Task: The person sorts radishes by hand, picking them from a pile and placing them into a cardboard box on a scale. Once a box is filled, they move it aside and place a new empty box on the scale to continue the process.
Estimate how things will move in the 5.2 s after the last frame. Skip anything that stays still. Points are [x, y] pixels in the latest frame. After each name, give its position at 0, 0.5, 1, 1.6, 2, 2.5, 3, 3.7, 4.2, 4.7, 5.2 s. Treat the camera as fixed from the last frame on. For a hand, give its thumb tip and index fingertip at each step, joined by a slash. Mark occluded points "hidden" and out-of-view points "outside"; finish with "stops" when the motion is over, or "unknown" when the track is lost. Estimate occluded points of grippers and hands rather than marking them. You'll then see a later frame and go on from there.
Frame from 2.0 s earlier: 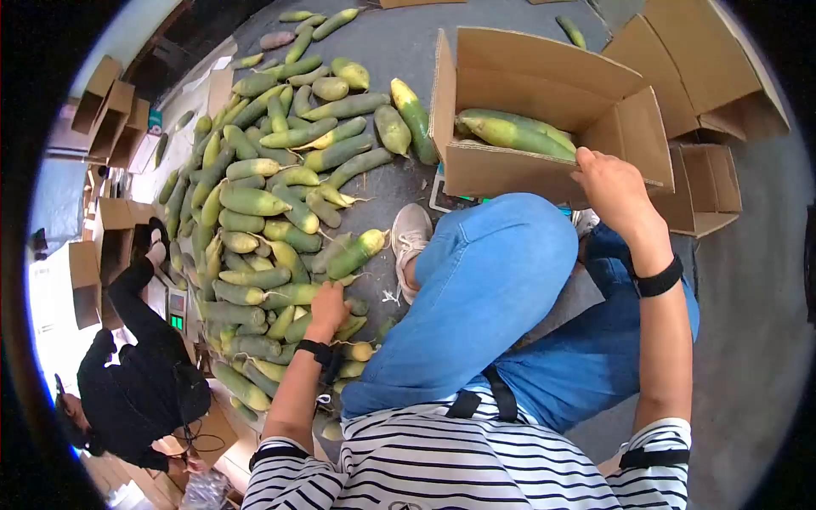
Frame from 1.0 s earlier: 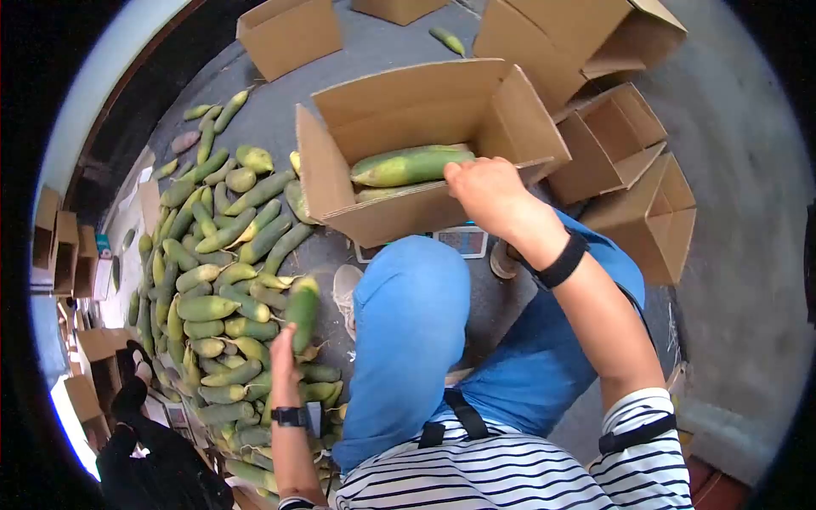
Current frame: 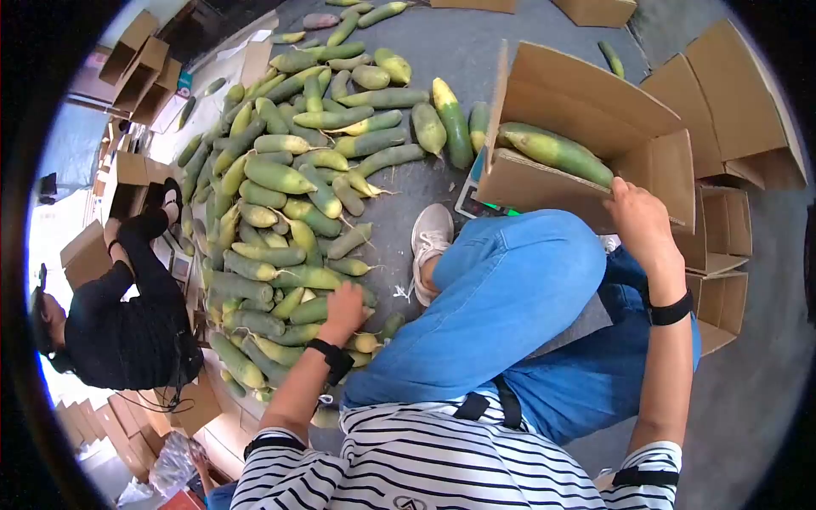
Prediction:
light green radish: [310, 277] [301, 277] [377, 172] [586, 161] [586, 161] [586, 161] [586, 161] [586, 161] hidden hidden hidden
slender gray-green radish: hidden hidden hidden hidden [286, 260] [281, 254] [298, 261] [587, 138] [578, 171] stops
left hand: [364, 308]/[358, 296] [326, 275]/[328, 267] [356, 198]/[318, 160] [463, 215]/[459, 187] [378, 317]/[371, 301] [303, 279]/[305, 265] [310, 271]/[314, 259] [519, 135]/[517, 100] [394, 271]/[387, 254] [309, 241]/[289, 235] [328, 246]/[308, 234]
right hand: [610, 203]/[619, 196] [610, 199]/[619, 192] [618, 197]/[617, 196] [621, 204]/[620, 198] [610, 205]/[619, 197] [609, 203]/[619, 194] [607, 204]/[619, 199] [610, 205]/[615, 198] [613, 209]/[622, 201] [613, 210]/[622, 201] [602, 206]/[615, 168]

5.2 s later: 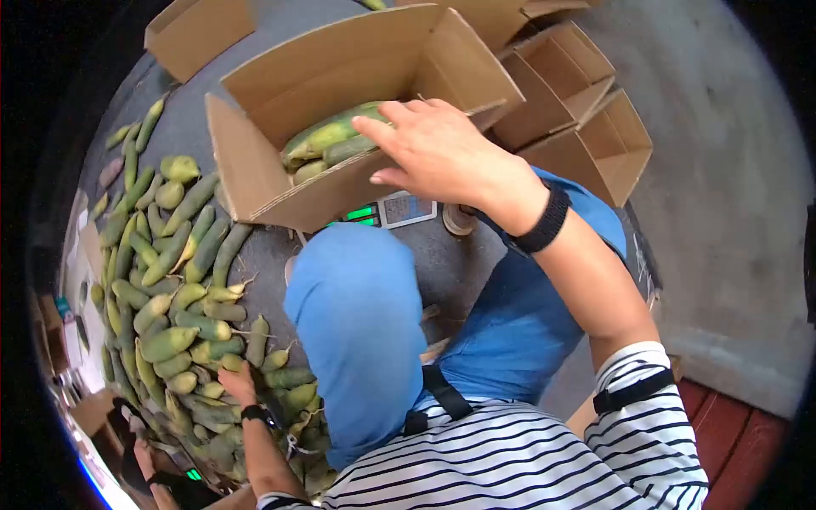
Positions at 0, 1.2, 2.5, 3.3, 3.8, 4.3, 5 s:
open cardboard box: [357, 117] [356, 123] [369, 108] [594, 342] [584, 383] stops
open cardboard box: [597, 150] [597, 150] [597, 150] [597, 150] [597, 150] [598, 190] [553, 181]
slender gray-green radish: [351, 149] hidden [397, 134] hidden hidden hidden hidden
short yellow-green radish: [235, 367] [210, 378] hidden hidden hidden hidden hidden
left hand: [244, 362]/[224, 366] [215, 364]/[225, 369] [250, 156]/[255, 157] [609, 277]/[588, 269] [265, 301]/[244, 288] [252, 308]/[228, 295] [252, 315]/[224, 304]
right hand: [384, 173]/[369, 125] [435, 115]/[441, 87] [487, 87]/[496, 91] [596, 405]/[592, 408] [631, 254]/[640, 244] [582, 204]/[586, 206] [585, 249]/[601, 247]

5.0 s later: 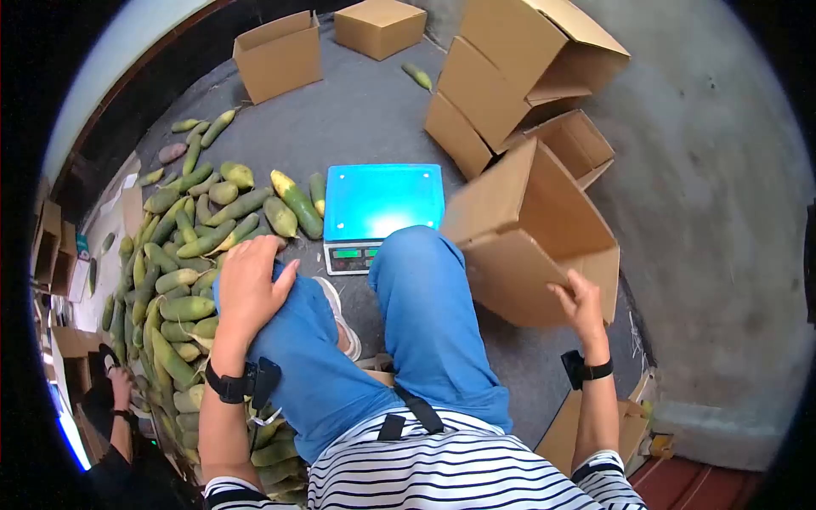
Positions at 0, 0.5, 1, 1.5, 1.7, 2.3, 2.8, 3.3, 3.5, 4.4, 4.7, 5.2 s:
open cardboard box: [533, 236] [401, 163] [362, 174] [381, 164] [397, 162] stops
short yellow-green radish: hidden hidden [236, 345] [236, 345] [242, 344] [247, 294] [368, 178] [374, 187] stops
long curved dark green radish: hidden hidden hidden hidden hidden hidden hidden [240, 318] [237, 320] [231, 285] [336, 140] [396, 170]
left hand: [294, 265]/[278, 251] [286, 258]/[272, 245] [295, 256]/[280, 244] [221, 322]/[208, 316] [236, 358]/[218, 346] [250, 317]/[220, 299] [363, 183]/[344, 167] [232, 313]/[223, 299] [220, 329]/[214, 314] [235, 316]/[221, 315] [321, 180]/[293, 156] [233, 357]/[223, 347]
right hand: [552, 287]/[566, 286] [403, 199]/[409, 188] [364, 138]/[363, 128] [404, 182]/[405, 166] [412, 192]/[417, 181] [420, 194]/[420, 190] [409, 197]/[414, 190] [415, 190]/[417, 188] stops

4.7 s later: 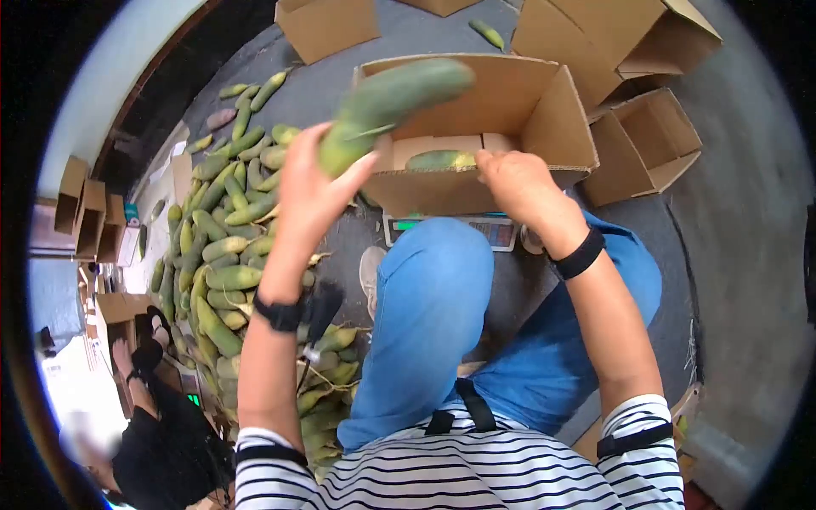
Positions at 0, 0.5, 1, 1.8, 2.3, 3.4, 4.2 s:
long curved dark green radish: [393, 105] [467, 140] stops
stubby green radish: hidden [294, 333] [285, 336] [332, 123] hidden [534, 153] hidden
green radish with pale pointed tip: hidden [261, 308] [261, 308] [261, 308] [261, 308] [258, 213] [503, 144]
left hand: [369, 159]/[333, 130] [278, 332]/[268, 321] [298, 335]/[299, 325] [367, 139]/[312, 88] [318, 246]/[303, 235] [278, 215]/[254, 202] [308, 361]/[303, 350]

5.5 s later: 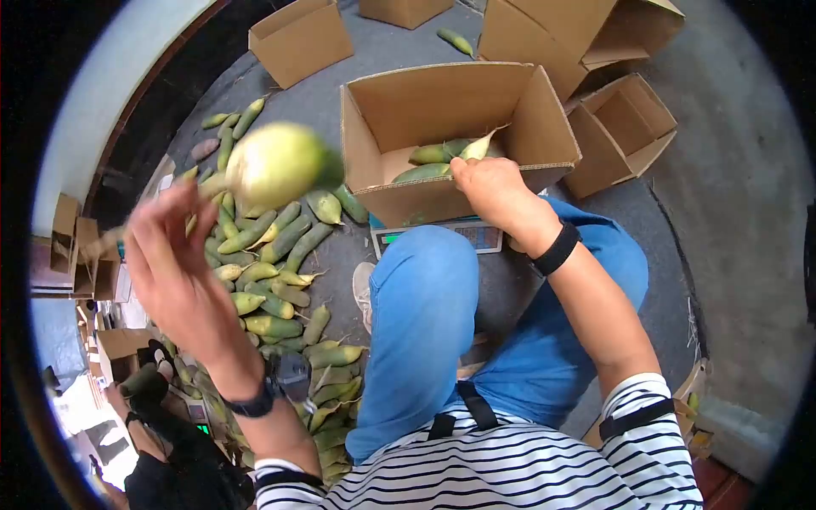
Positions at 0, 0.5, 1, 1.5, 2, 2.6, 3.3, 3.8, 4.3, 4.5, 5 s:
green radish with long root: [281, 166] [510, 160] hidden hidden hidden hidden hidden hidden hidden hidden hidden
bent gray-green radish: hidden hidden [329, 376] [323, 334] [410, 148] stops
green radish with yellow tip: [334, 356] [334, 356] [334, 356] [334, 356] [334, 356] [339, 356] [311, 156] [430, 157] stops
plump green radish: hidden hidden hidden hidden hidden hidden hidden [306, 396] [325, 388] [330, 389] [294, 270]
left hand: [139, 218]/[172, 194] [325, 299]/[331, 305] [311, 387]/[304, 373] [309, 350]/[293, 327] [316, 177]/[281, 152] [335, 373]/[322, 358] [307, 205]/[273, 180] [356, 372]/[345, 359] [312, 401]/[303, 389] [319, 403]/[311, 390] [288, 309]/[256, 278]

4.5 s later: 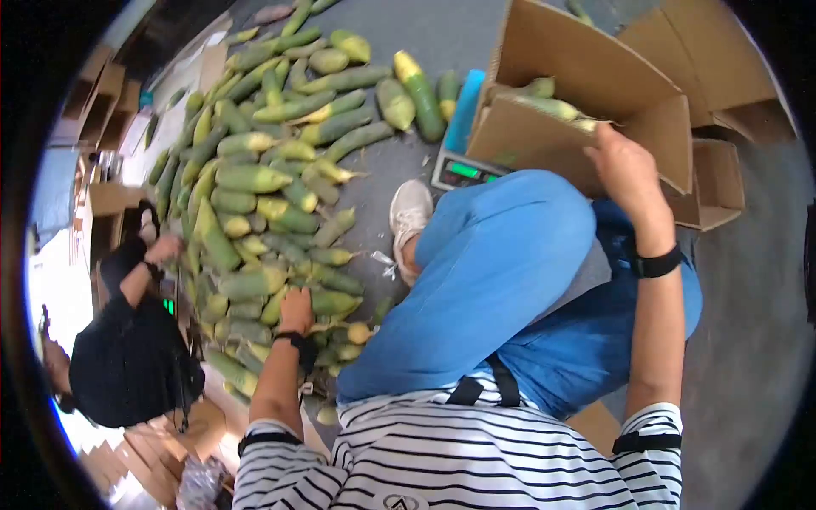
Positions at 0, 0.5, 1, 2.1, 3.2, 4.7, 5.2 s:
plump green radish: [326, 302] [358, 158] [589, 119] stops
thick pale green radish: [251, 282] hidden hidden [250, 285] [366, 65] [529, 89] [529, 89]
left hand: [309, 315]/[305, 298] [348, 201]/[324, 148] [565, 221]/[574, 141] [267, 307]/[265, 298] [393, 119]/[360, 65] [279, 332]/[278, 321] [260, 327]/[261, 317]
right hand: [592, 149]/[601, 136] [589, 151]/[602, 143] [607, 151]/[605, 145] [601, 150]/[611, 146] [601, 151]/[612, 152] [599, 151]/[610, 145] [601, 149]/[610, 144]

